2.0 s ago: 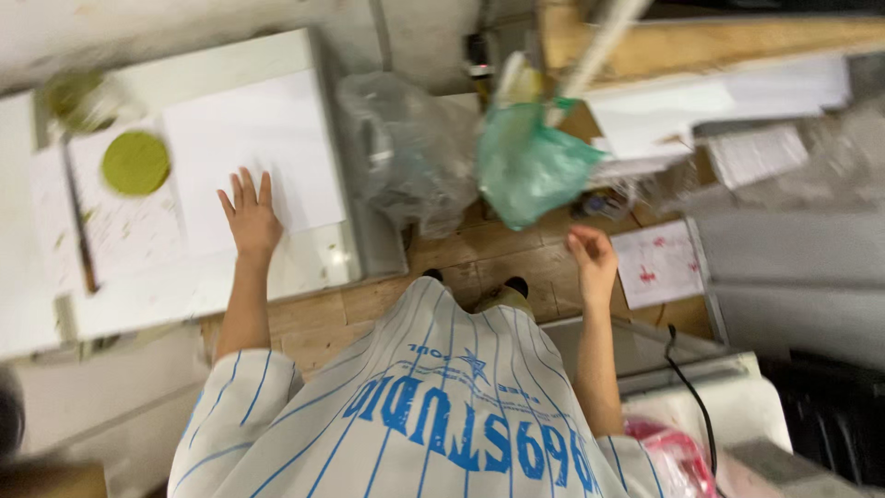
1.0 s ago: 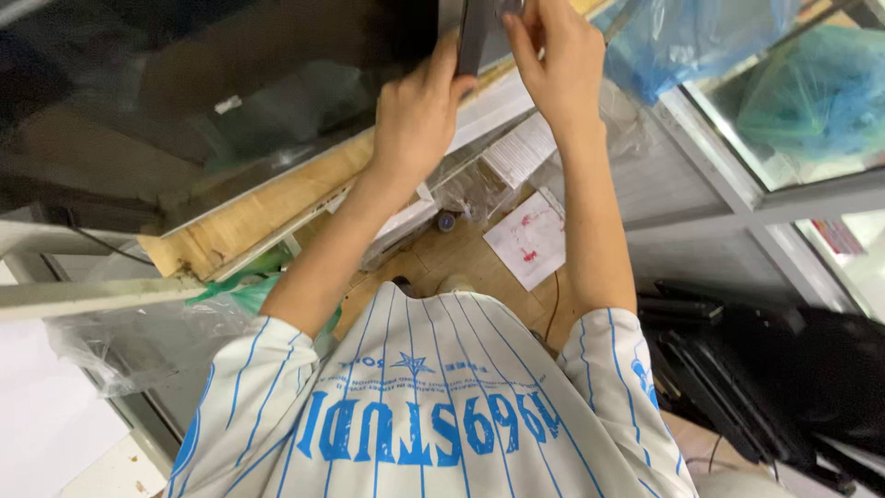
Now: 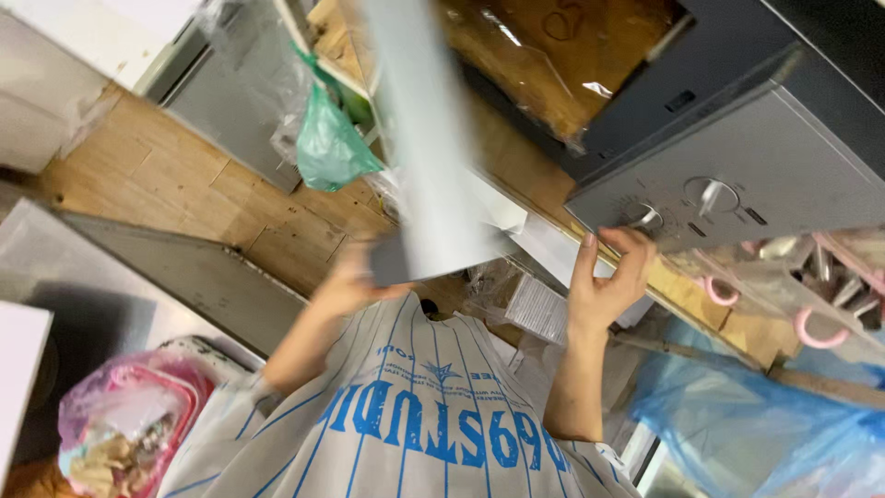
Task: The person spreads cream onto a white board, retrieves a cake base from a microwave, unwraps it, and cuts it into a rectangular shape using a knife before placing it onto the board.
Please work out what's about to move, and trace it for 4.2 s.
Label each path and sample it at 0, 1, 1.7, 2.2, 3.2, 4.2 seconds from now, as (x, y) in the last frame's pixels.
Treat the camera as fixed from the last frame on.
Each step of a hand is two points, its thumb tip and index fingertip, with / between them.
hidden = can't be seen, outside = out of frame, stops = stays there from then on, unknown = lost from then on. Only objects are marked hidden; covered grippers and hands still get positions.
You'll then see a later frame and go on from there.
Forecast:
rectangular sponge cake: (560, 55) outside (367, 77) (333, 202) (205, 297) (195, 196)
clear plastic bag marked 350: (560, 58) outside (376, 79) (345, 205) (225, 285) (218, 191)
microwave door: (422, 138) outside outside outside hidden (546, 81)
yellow rubber band: hidden hidden hidden (214, 297) hidden (83, 222)
left hand: (376, 296)/(394, 262) (453, 100)/(408, 43) (431, 105)/(427, 70) (381, 213)/(388, 182) (219, 270)/(230, 239) (209, 196)/(229, 167)
right hand: (587, 235)/(601, 235) outside (352, 137)/(390, 154) (351, 324)/(386, 304) unknown

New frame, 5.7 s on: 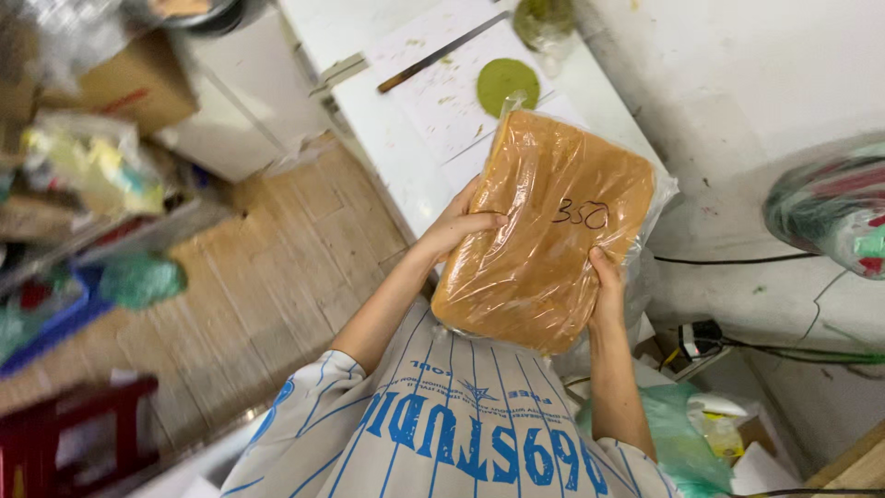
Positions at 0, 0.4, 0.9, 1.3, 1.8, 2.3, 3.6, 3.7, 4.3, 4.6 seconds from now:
rectangular sponge cake: (543, 232) (608, 213) (574, 198) (581, 192) stops
clear plastic bag marked 350: (548, 232) (608, 213) (572, 200) (593, 212) (590, 206) (579, 203) (569, 190) (566, 192) (566, 185) (558, 193)
left hand: (501, 222)/(502, 177) (508, 233)/(526, 195) (500, 206)/(492, 194) (510, 209)/(503, 217) (468, 210)/(459, 224) (484, 208)/(474, 222) (543, 248)/(528, 254) (538, 251)/(524, 257) (527, 249)/(514, 258) (487, 297)/(481, 305)
right hand: (599, 253)/(591, 241) (660, 250)/(652, 238) (602, 225)/(633, 232) (509, 213)/(544, 174) (517, 209)/(544, 171) (501, 218)/(534, 177) (542, 279)/(532, 276) (541, 272)/(529, 270) (482, 321)/(469, 312) (457, 378)/(468, 366)

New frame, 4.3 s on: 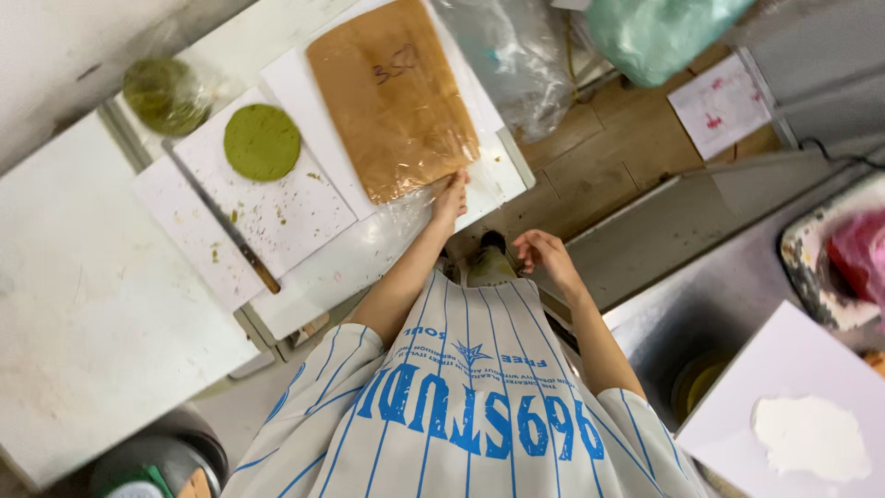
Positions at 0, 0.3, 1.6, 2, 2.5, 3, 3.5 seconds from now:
clear plastic bag marked 350: (396, 111) (461, 183) stops
yellow rubber band: hidden hidden (577, 460) outside outside outside outside
left hand: (463, 172)/(470, 186) (507, 223)/(515, 229) (576, 467)/(560, 460) outside outside outside outside
right hand: (533, 235)/(522, 246) (587, 270)/(576, 255) (585, 437)/(575, 432) outside outside outside outside

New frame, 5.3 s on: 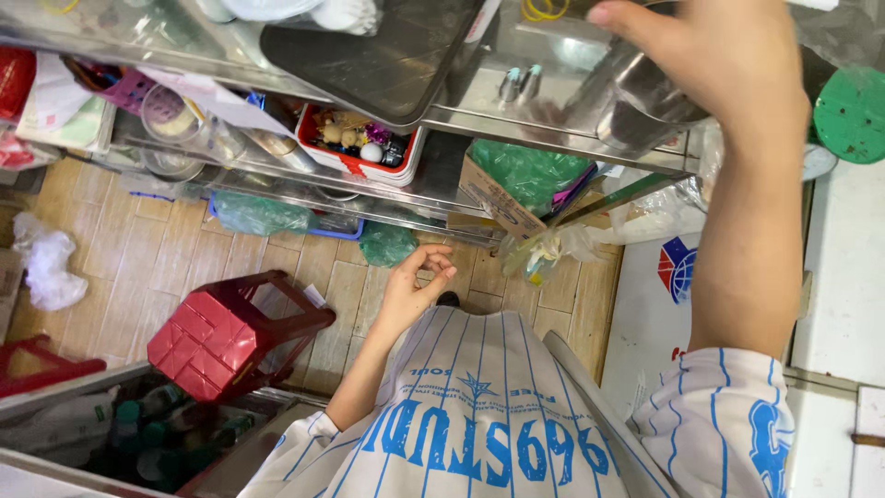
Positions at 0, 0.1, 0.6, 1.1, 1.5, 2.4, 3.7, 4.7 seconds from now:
left hand: (451, 273)/(449, 252) (464, 275)/(462, 255) (597, 278)/(602, 276) (871, 469)/outside outside outside outside outside

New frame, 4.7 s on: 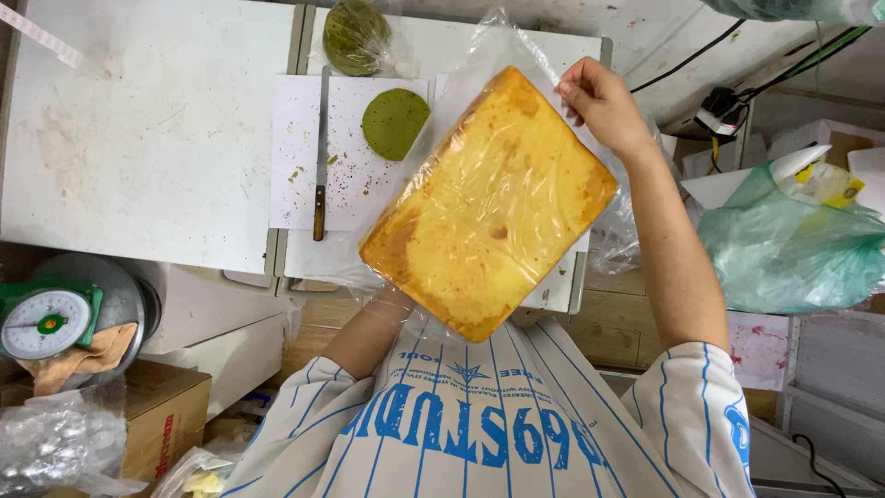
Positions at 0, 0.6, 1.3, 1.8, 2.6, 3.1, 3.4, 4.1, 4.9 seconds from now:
rectangular sponge cake: (488, 205) (447, 214) (270, 267) (49, 390) (477, 228) (562, 223) (534, 194) (531, 184) (520, 178)
clear plastic bag marked 350: (484, 187) (546, 123) (341, 125) (216, 102) (122, 119) stops
left hand: (483, 204)/(490, 161) (437, 213)/(443, 172) (204, 281)/(213, 237) outside (417, 268)/(425, 191) (491, 243)/(492, 209) (493, 228)/(474, 185) (498, 211)/(469, 186) (537, 232)/(518, 181)
right hand: (558, 87)/(563, 91) outside/(661, 7) (423, 102)/(403, 107) (278, 85)/(292, 83) (442, 288)/(430, 217) (651, 248)/(601, 199) (620, 189)/(580, 181) (607, 217)/(586, 231) (549, 197)/(587, 165)

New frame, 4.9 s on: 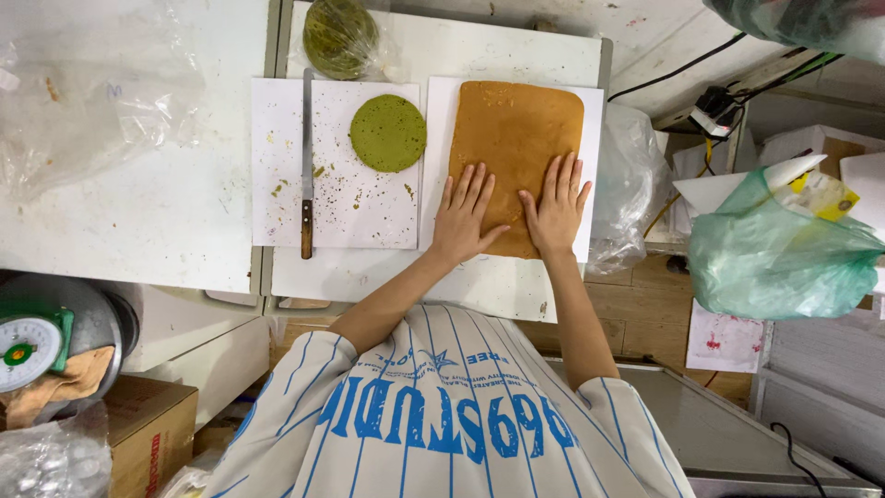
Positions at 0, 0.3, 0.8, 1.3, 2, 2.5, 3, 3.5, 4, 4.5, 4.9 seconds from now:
rectangular sponge cake: (514, 169) (514, 169) (514, 169) (514, 169) (514, 169) (514, 169) (514, 169) (514, 169) (514, 169) (452, 166) (449, 176)
long wooden-handled knife: (307, 163) (307, 163) (284, 164) (296, 147) (288, 237) (517, 300) (519, 261) (501, 250) (507, 286) (474, 306) (477, 321)
clean white paper sheet: (510, 169) (510, 169) (510, 169) (510, 169) (510, 169) (510, 169) (510, 169) (510, 169) (510, 169) (459, 182) (458, 192)
left hand: (509, 227)/(490, 174) (510, 226)/(491, 174) (318, 233)/(290, 219) (304, 253)/(312, 243) (304, 246)/(306, 246) (144, 157)/(60, 95) (474, 217)/(477, 166) (475, 214)/(477, 165) (483, 202)/(479, 158) (412, 105)/(400, 87) (411, 92)/(405, 90)
right hand: (521, 189)/(560, 157) (522, 190)/(558, 157) (530, 195)/(538, 175) (316, 248)/(314, 226) (328, 309)/(347, 318) (497, 351)/(492, 349) (506, 309)/(495, 309) (483, 300)/(471, 302) (470, 322)/(462, 328) (444, 322)/(435, 309) (447, 316)/(433, 319)

